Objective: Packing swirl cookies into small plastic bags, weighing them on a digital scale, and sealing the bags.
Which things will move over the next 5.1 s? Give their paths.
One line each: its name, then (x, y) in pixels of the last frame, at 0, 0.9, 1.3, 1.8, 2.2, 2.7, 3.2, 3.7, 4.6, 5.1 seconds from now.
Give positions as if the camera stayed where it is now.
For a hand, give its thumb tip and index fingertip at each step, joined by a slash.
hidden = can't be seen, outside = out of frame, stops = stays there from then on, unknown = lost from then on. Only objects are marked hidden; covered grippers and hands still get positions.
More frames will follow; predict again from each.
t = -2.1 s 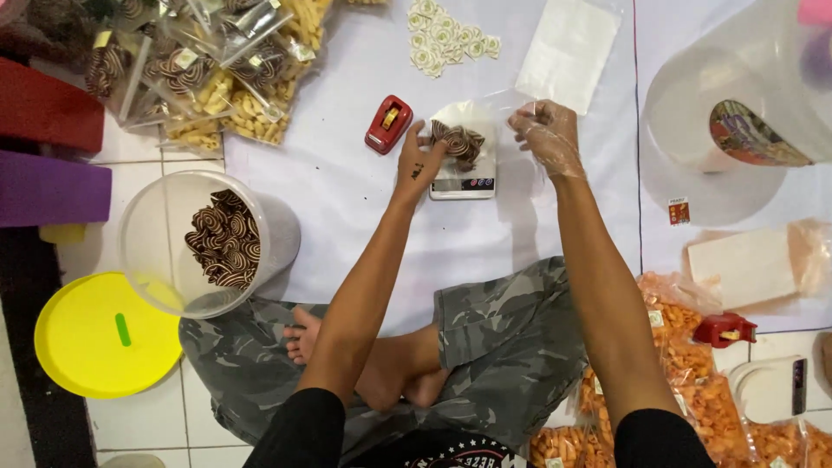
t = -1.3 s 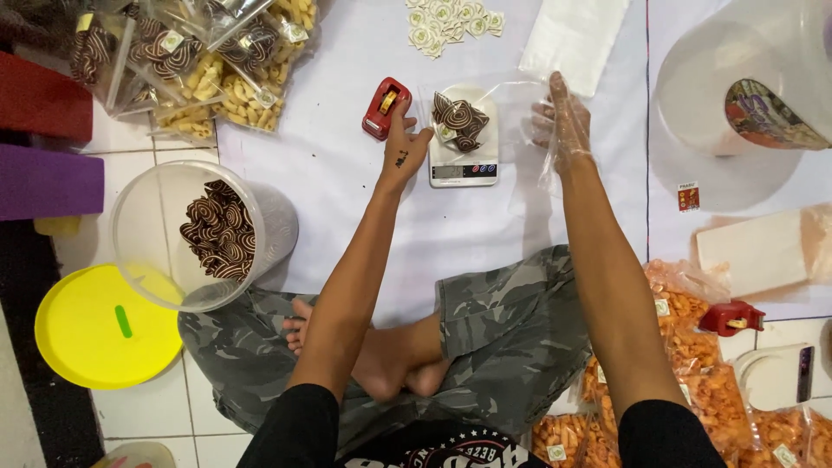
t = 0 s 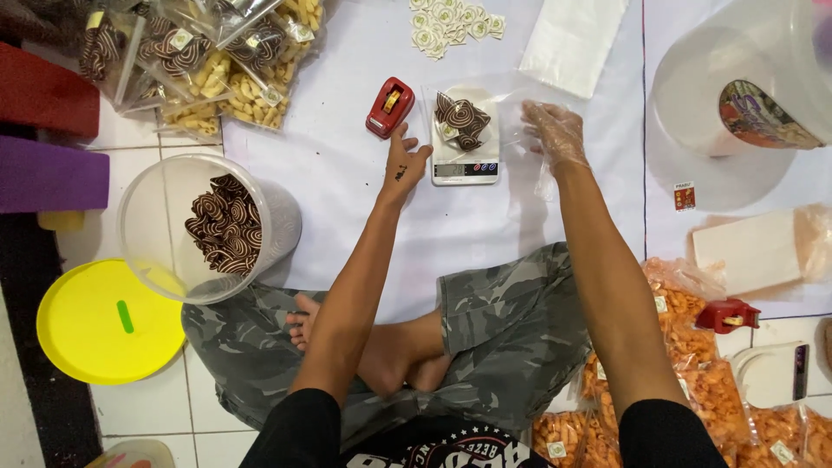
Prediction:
clear plastic bag of swirl cookies: (472, 120) (362, 276) (310, 256) (315, 246) (306, 249) (303, 278) (293, 272) (308, 274) stops
brown swirl cookie: hidden hidden hidden hidden hidden hidden (223, 213) (312, 276) hidden hidden
left hand: (429, 147)/(404, 128) (357, 248)/(354, 249) (314, 266)/(284, 233) (329, 250)/(334, 248) (296, 248)/(306, 245) (300, 267)/(304, 277) (291, 278)/(289, 269) (291, 272)/(302, 268) (295, 278)/(302, 269) (324, 271)/(333, 265)
right hand: (525, 97)/(537, 104) (366, 261)/(377, 258) (334, 247)/(345, 258) (335, 271)/(341, 272) (345, 251)/(355, 257) (262, 189)/(266, 191) (240, 205)/(252, 209) (321, 269)/(332, 267) (319, 267)/(325, 263) (360, 250)/(365, 226)

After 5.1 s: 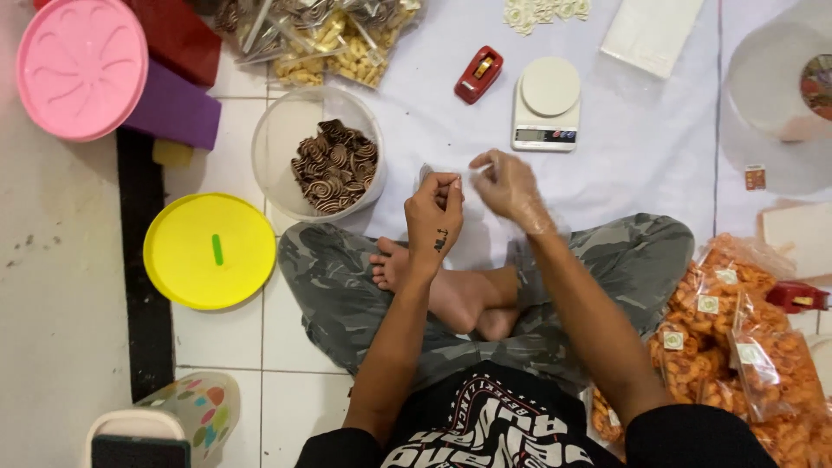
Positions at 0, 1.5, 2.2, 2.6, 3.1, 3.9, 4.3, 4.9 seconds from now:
clear plastic bag of swirl cookies: (439, 189) (542, 99) (542, 99) (549, 90) (575, 177) (570, 213) (574, 222) (596, 217)
left hand: (456, 183)/(461, 180) (503, 88)/(486, 80) (499, 96)/(484, 73) (495, 107)/(483, 71) (555, 208)/(569, 120) (543, 241)/(556, 196) (490, 202)/(517, 199) (548, 242)/(536, 175)
right hand: (475, 182)/(480, 161) (641, 69)/(611, 91) (621, 82)/(605, 102) (591, 77)/(588, 77) (665, 98)/(639, 121) (642, 204)/(624, 190) (687, 205)/(646, 203) (724, 210)/(678, 206)

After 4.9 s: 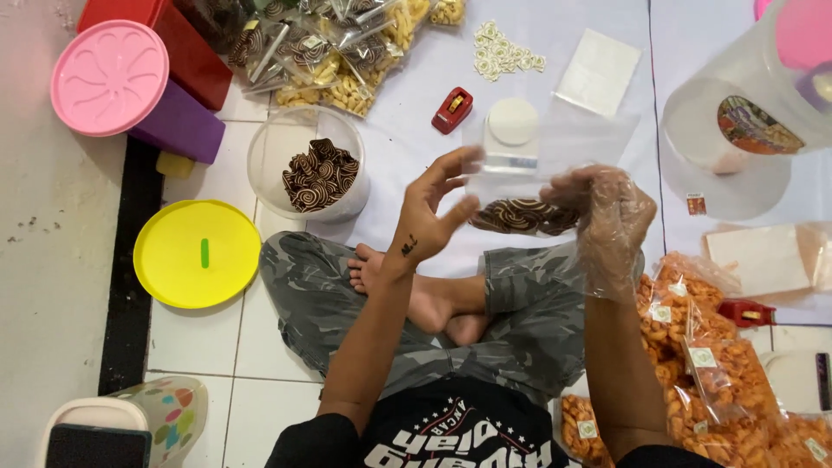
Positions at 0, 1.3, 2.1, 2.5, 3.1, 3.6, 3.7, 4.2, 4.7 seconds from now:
clear plastic bag of swirl cookies: (526, 198) (486, 199) (568, 173) (532, 202) (513, 192) (514, 182) (512, 184) (516, 172) (513, 170)
left hand: (481, 198)/(472, 152) (487, 175)/(511, 184) (469, 206)/(444, 129) (504, 161)/(507, 140) (479, 161)/(498, 146) (483, 169)/(495, 145) (479, 151)/(491, 140) (471, 138)/(477, 124) (461, 144)/(479, 127)
right hand: (611, 174)/(583, 180) (518, 210)/(549, 163) (619, 162)/(623, 156) (594, 180)/(600, 163) (610, 171)/(612, 166) (592, 165)/(609, 146) (594, 162)/(612, 130) (602, 143)/(610, 135) (612, 153)/(611, 140)

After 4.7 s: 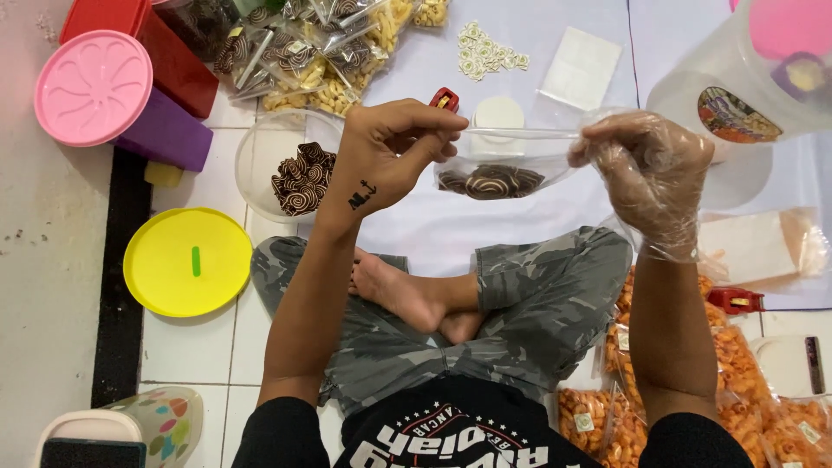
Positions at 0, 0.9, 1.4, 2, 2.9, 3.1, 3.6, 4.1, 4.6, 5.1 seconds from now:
clear plastic bag of swirl cookies: (498, 168) (489, 209) (506, 182) (507, 161) (497, 160) (502, 155) (499, 148) stops
left hand: (444, 142)/(460, 125) (532, 162)/(530, 169) (495, 153)/(505, 142) (444, 138)/(484, 105) (455, 125)/(464, 98) (460, 125)/(466, 106) (448, 116)/(457, 95) (441, 124)/(451, 105) (453, 108)/(456, 97) (437, 119)/(451, 104)
right hand: (592, 147)/(590, 134) (546, 169)/(545, 152) (575, 156)/(578, 139) (597, 126)/(608, 96) (572, 124)/(579, 109) (582, 111)/(587, 99) (576, 112)/(581, 108) (564, 124)/(579, 108) (575, 100)/(585, 95) (587, 125)/(585, 113)

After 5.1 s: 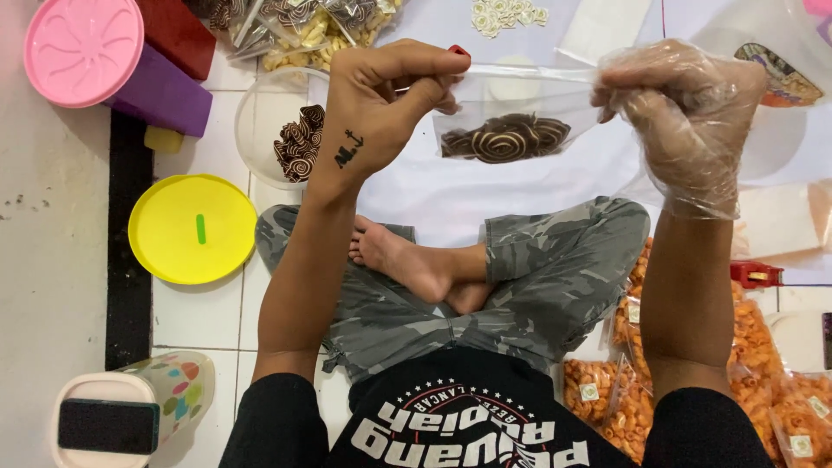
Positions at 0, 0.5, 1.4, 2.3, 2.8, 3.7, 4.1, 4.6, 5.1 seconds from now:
clear plastic bag of swirl cookies: (510, 120) (508, 128) (514, 129) (528, 135) (521, 126) (508, 114) (511, 94) (491, 96) (498, 113)
left hand: (445, 84)/(461, 66) (463, 93)/(463, 53) (441, 105)/(461, 94) (456, 106)/(472, 79) (462, 108)/(473, 81) (452, 66)/(453, 49) (455, 60)/(451, 37) (421, 38)/(419, 18) (455, 59)/(455, 41)
right hand: (612, 91)/(610, 77) (595, 84)/(597, 69) (593, 109)/(609, 89) (635, 95)/(632, 99) (603, 96)/(620, 89) (600, 72)/(620, 71) (621, 81)/(624, 47) (571, 89)/(575, 91) (510, 90)/(513, 44)

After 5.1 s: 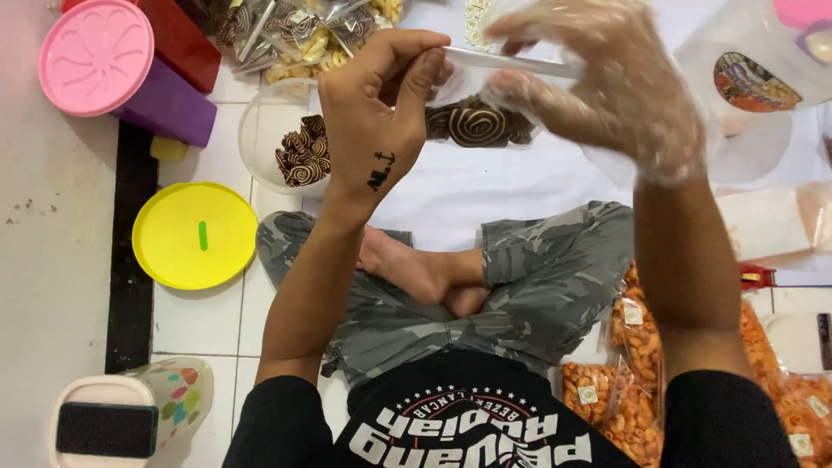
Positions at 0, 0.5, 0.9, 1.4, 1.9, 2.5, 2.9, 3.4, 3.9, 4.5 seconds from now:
clear plastic bag of swirl cookies: (484, 107) (478, 132) (511, 130) (512, 123) (510, 138) (528, 139) (550, 128) (542, 165) (520, 171) (512, 172)
left hand: (443, 57)/(441, 40) (439, 78)/(443, 67) (507, 113)/(496, 94) (495, 88)/(499, 93) (489, 104)/(496, 98) (519, 110)/(522, 113) (476, 77)/(477, 81) (428, 105)/(420, 117) (437, 109)/(438, 117) (432, 128)/(431, 132)
right hand: (494, 83)/(497, 43) (492, 96)/(495, 90) (515, 99)/(532, 103) (549, 95)/(552, 101) (587, 127)/(587, 122) (546, 116)/(545, 118) (581, 104)/(579, 109) (566, 155)/(565, 163) (542, 160)/(541, 174) (535, 161)/(533, 174)

